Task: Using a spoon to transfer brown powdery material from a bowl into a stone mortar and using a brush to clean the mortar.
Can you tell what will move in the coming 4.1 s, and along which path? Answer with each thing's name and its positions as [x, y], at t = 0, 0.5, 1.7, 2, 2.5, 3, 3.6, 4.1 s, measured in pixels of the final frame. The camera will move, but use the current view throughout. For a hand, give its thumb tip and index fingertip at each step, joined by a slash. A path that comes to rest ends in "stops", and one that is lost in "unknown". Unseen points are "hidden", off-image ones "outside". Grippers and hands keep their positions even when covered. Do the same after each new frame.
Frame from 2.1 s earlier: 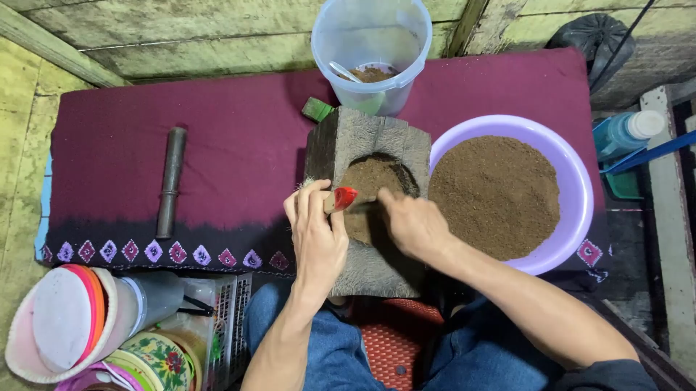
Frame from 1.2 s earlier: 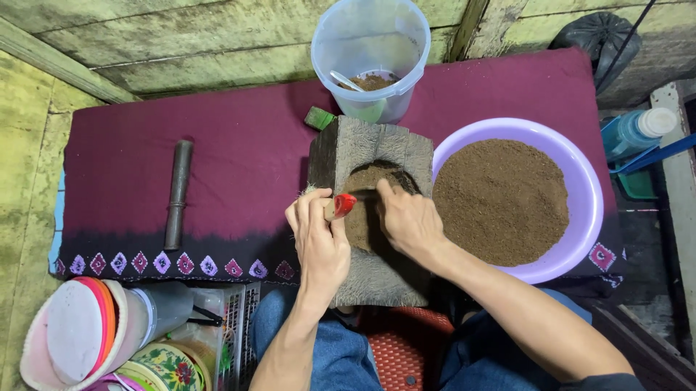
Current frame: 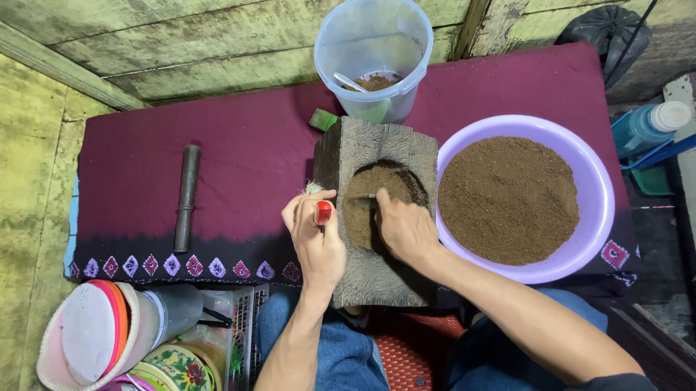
metal spoon: [377, 199] [389, 177] [376, 205] [382, 226] [379, 190] [390, 191] [376, 217] [379, 186]
left hand: [328, 201]/[337, 215] [328, 199]/[336, 215] [346, 197]/[328, 221] stops
right hand: [384, 211]/[384, 207] [393, 189]/[396, 186] [376, 214]/[381, 214] [383, 235]/[390, 233] [379, 201]/[383, 204] [386, 199]/[393, 200] [378, 225]/[386, 224] [378, 195]/[384, 199]

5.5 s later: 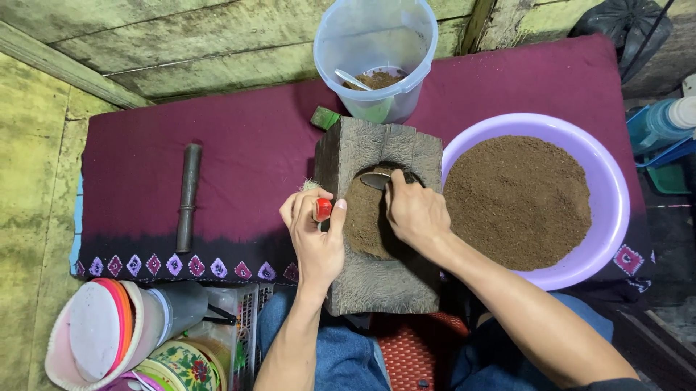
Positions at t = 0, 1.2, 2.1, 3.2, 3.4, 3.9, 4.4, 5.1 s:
metal spoon: [391, 181] [376, 209] [378, 221] [375, 205] [376, 208] [378, 205] [373, 210] [375, 215]
left hand: [345, 201]/[333, 221] [325, 195]/[335, 202] [341, 197]/[322, 222] stops
right hand: [390, 188]/[397, 191] [392, 216]/[384, 212] [392, 227]/[384, 220] [385, 209]/[381, 205] [389, 216]/[385, 211] [393, 212]/[384, 206] [377, 219]/[381, 215] [380, 221]/[385, 219]

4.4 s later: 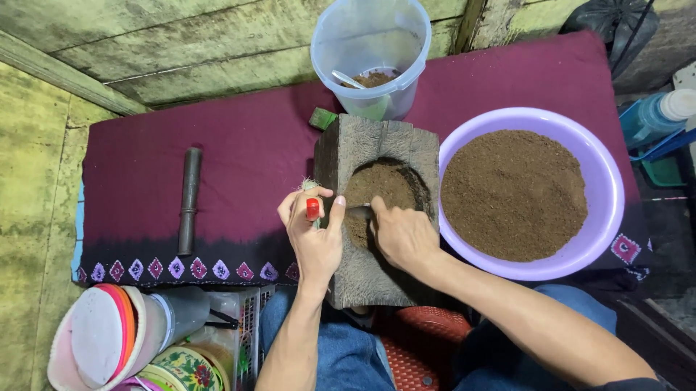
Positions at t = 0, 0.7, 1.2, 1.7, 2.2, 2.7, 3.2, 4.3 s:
metal spoon: [374, 212] [376, 216] [383, 191] [389, 182] [384, 203] [381, 212] [384, 198] [384, 186]
right hand: [377, 221]/[382, 216] [381, 222]/[386, 220] [383, 202]/[388, 199] [396, 193]/[398, 190] [398, 210]/[391, 206] [399, 217]/[391, 213] [397, 205]/[391, 202] [383, 193]/[391, 194]

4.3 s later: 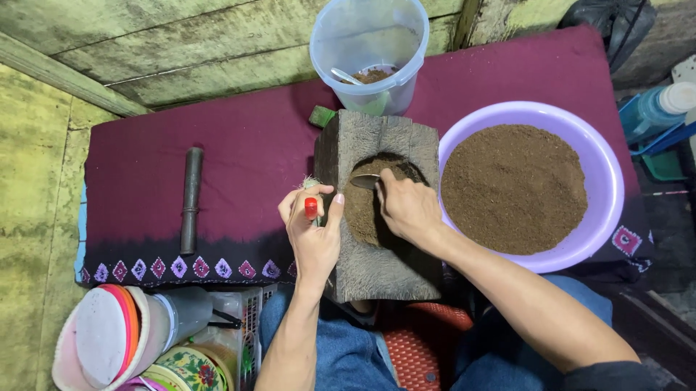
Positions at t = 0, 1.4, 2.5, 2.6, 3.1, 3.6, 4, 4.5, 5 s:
metal spoon: [381, 181] [384, 197] [378, 181] [374, 193] [398, 175] [386, 214] [395, 185] [408, 178] [410, 204]
right hand: [380, 188]/[388, 190] [382, 204]/[391, 203] [376, 190]/[382, 189] [373, 200]/[379, 197] [405, 186]/[405, 180] [398, 224]/[396, 221] [404, 194]/[400, 192] [419, 185]/[414, 180] [425, 211]/[415, 207]

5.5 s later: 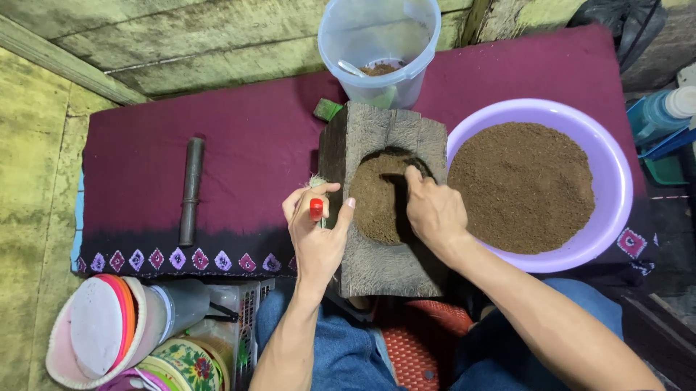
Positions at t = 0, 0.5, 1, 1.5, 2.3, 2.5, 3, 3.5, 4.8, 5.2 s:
metal spoon: [409, 179] [417, 164] [409, 214] [400, 169] [405, 174] [399, 165] [394, 204] [381, 193] [409, 185] [383, 185]
right hand: [421, 188]/[415, 185] [430, 177]/[426, 171] [426, 222]/[422, 214] [412, 178]/[406, 173] [419, 189]/[412, 179] [414, 181]/[406, 173] [415, 213]/[402, 204] [419, 198]/[411, 191] [418, 192]/[412, 185] [388, 191]/[382, 195]

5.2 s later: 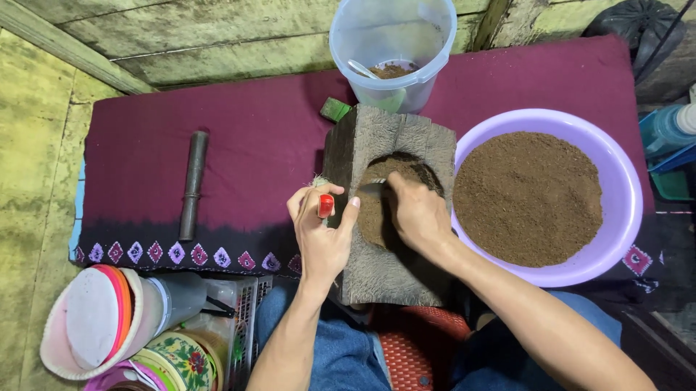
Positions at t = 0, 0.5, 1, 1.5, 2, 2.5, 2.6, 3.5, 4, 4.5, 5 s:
brush with red-tipped wooden handle: [324, 200] [324, 201] [324, 200] [324, 202] [326, 202] [325, 202] [324, 202] [329, 202] [331, 202] [332, 203] [373, 272]
metal spoon: [388, 186] [404, 180] [379, 207] [410, 183] [389, 180] [377, 202] [376, 208] [439, 198] [451, 219] [435, 220] [452, 225]
left hand: [359, 199]/[337, 219] [358, 199]/[338, 219] [356, 197]/[338, 221] [354, 197]/[339, 217] [355, 197]/[343, 214] [353, 198]/[339, 217] [354, 199]/[339, 217] [361, 204]/[347, 207] [363, 202]/[345, 213] [347, 199]/[344, 212] [392, 278]/[382, 260]
right hand: [394, 192]/[388, 195] [413, 189]/[408, 187] [391, 214]/[385, 211] [422, 195]/[417, 187] [393, 194]/[393, 185] [391, 213]/[383, 206] [394, 217]/[384, 212] [425, 191]/[420, 192] [423, 219]/[421, 221] [423, 234]/[428, 233] [427, 241]/[418, 236]

